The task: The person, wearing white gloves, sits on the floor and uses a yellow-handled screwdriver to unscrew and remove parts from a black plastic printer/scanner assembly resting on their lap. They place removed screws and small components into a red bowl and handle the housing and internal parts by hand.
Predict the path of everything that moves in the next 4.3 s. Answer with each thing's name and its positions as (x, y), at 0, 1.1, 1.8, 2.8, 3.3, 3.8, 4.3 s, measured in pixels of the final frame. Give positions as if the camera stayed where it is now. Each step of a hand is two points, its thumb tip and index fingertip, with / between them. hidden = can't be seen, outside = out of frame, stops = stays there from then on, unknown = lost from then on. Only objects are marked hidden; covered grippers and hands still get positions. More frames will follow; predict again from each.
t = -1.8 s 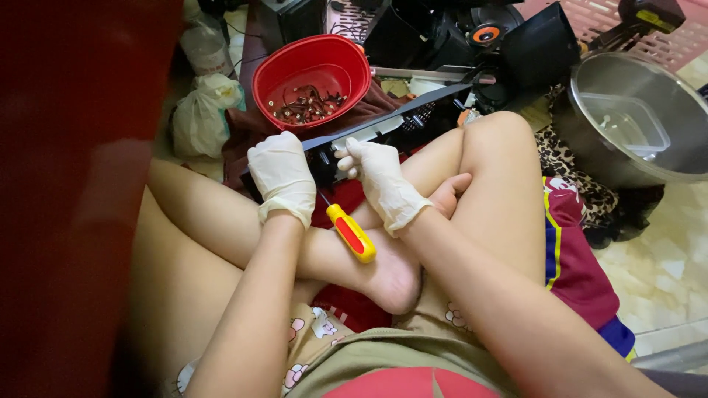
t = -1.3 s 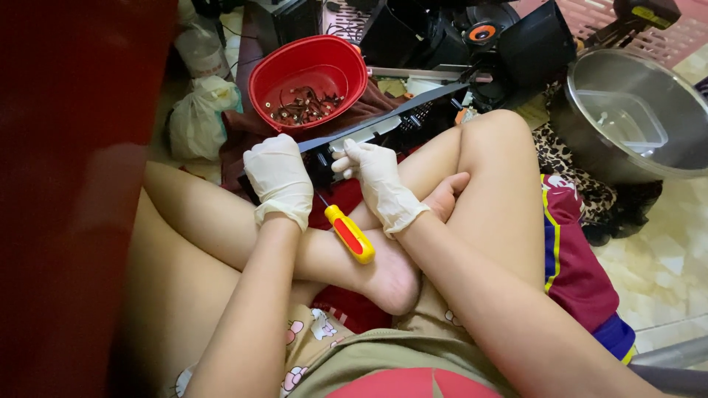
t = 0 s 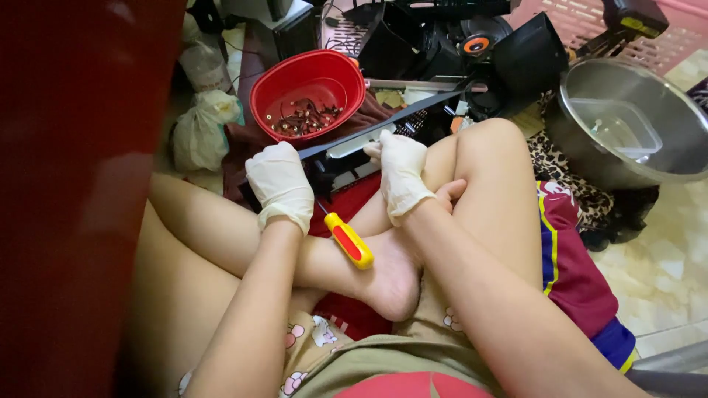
red and black pliers: hidden hidden hidden hidden (432, 138) (464, 156) (424, 191)
right hand: (385, 133)/(385, 135) (388, 122)/(384, 126) (410, 148)/(399, 138) (410, 146)/(411, 145) (471, 109)/(476, 110) (471, 164)/(474, 168) (418, 221)/(401, 183)

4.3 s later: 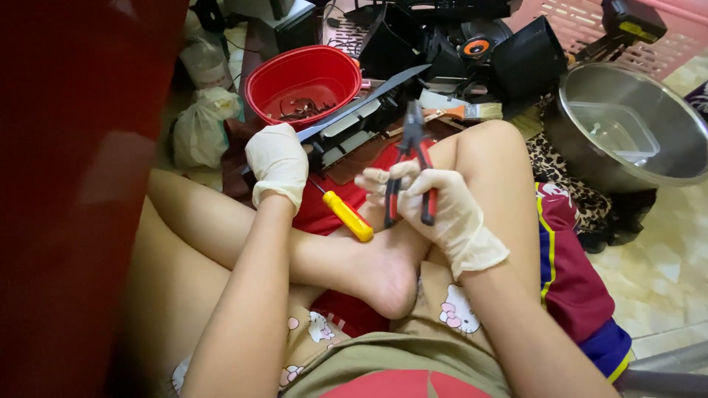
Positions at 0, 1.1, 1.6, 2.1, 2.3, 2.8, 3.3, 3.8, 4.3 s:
black plastic housing panel: hidden (334, 118) (344, 117) (342, 123) (341, 121) (341, 124) (344, 124) (349, 117) (327, 125)
yellow-handled screwdriver: (346, 213) (346, 213) (346, 213) (346, 213) (346, 213) (346, 213) (346, 213) (337, 193) (358, 186)
red and black pliers: (412, 160) (382, 187) (409, 172) (437, 122) (437, 129) (448, 118) (430, 119) stops
white plastic strip: hidden (363, 125) (403, 119) (439, 92) stops
right hand: (407, 195)/(390, 158) (383, 218)/(372, 215) (402, 193)/(391, 177) (432, 112)/(421, 111) (433, 121)/(425, 120) (405, 122)/(411, 123) (388, 142)/(391, 145) (327, 206)/(345, 201) (351, 203)/(365, 187)

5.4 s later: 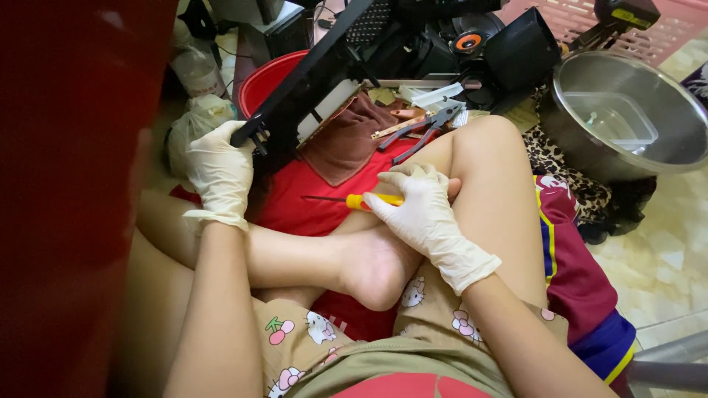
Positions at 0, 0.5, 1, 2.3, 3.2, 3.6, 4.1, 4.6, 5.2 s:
black plastic housing panel: (315, 77) (316, 87) (372, 100) (381, 105) (369, 110) (364, 93) (380, 123) (346, 136) (347, 130)
yellow-handled screwdriver: (372, 201) (355, 208) stops
small black and tan sandpaper piece: hidden hidden hidden hidden hidden (418, 114) (378, 151) (379, 154) (380, 161)
left hand: (260, 135)/(253, 127) (260, 141)/(260, 130) (278, 159)/(270, 144) (278, 156)/(274, 144) (275, 158)/(274, 145) (282, 153)/(272, 144) (285, 162)/(277, 152) (283, 156)/(275, 140) (280, 163)/(269, 135)
right hand: (367, 202)/(376, 180) (399, 142)/(400, 136) (404, 99)/(409, 104) (413, 157)/(418, 151) (407, 119)/(414, 114) (417, 112)/(422, 107) (381, 159)/(388, 143) (377, 159)/(384, 150) (373, 163)/(388, 124)

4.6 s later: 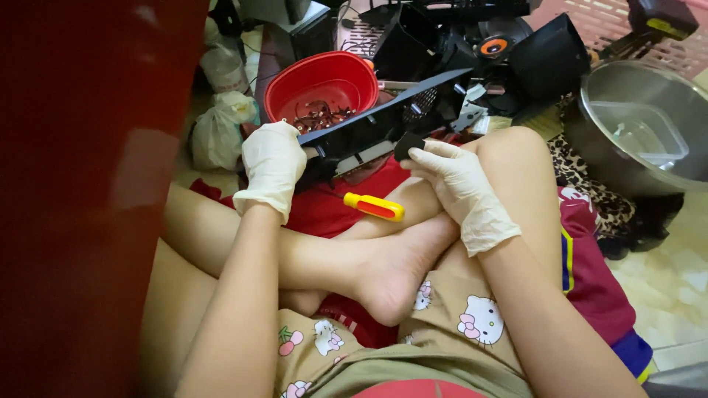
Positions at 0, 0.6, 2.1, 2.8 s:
black plastic housing panel: (374, 128) (376, 122) (368, 139) (365, 144)
small black and tan sandpaper piece: (408, 147) (408, 154) (409, 119) (387, 143)
left hand: (311, 144)/(304, 128) (308, 151)/(299, 123) (305, 167)/(288, 188) (307, 170)/(281, 179)
right hand: (407, 151)/(413, 144) (402, 155)/(419, 118) (409, 124)/(419, 92) (381, 153)/(375, 134)

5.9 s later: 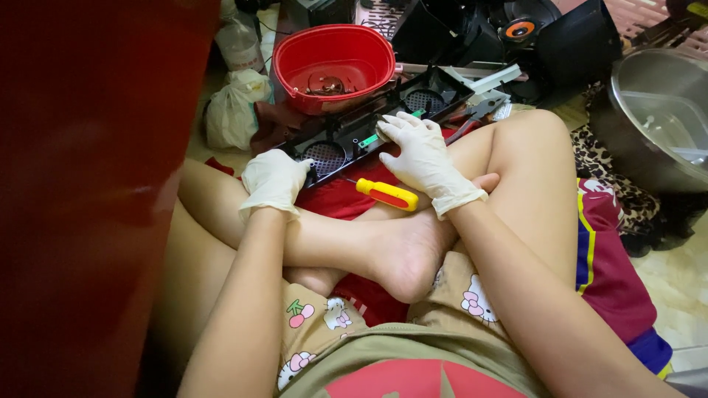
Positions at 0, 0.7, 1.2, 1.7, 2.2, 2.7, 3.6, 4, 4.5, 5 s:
small black and tan sandpaper piece: (385, 132) (385, 131) (385, 132) (384, 131) (384, 132) (386, 131) (381, 143) (386, 127) (379, 141) (367, 150)
right hand: (379, 157)/(378, 127) (379, 158)/(378, 127) (380, 157)/(378, 126) (381, 157)/(377, 126) (381, 156)/(376, 128) (382, 156)/(376, 129) (370, 148)/(371, 143) (377, 136)/(383, 115) (376, 143)/(378, 140) (377, 156)/(378, 150)

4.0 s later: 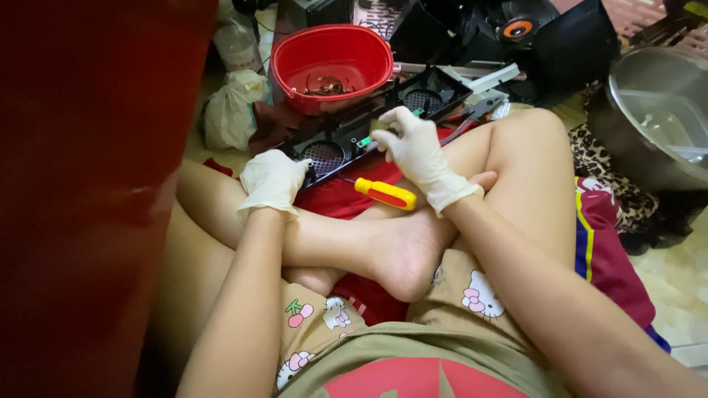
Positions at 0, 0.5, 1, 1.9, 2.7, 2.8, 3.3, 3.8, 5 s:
small black and tan sandpaper piece: (383, 128) (375, 143) (364, 151) (357, 150) (417, 107) (401, 116) (365, 148) stops
left hand: (308, 162)/(282, 170) (311, 149)/(273, 153) (373, 129)/(362, 149) (354, 134)/(357, 143) (336, 122)/(329, 133) (321, 128)/(310, 123) (344, 151)/(340, 139) (349, 152)/(352, 144) (342, 153)/(351, 140)
right hand: (373, 138)/(380, 117) (373, 145)/(375, 142) (374, 157)/(375, 152) (374, 154)/(370, 152) (412, 113)/(417, 114) (401, 121)/(407, 112) (365, 143)/(356, 126) (370, 139)/(361, 123) (366, 146)/(359, 126)

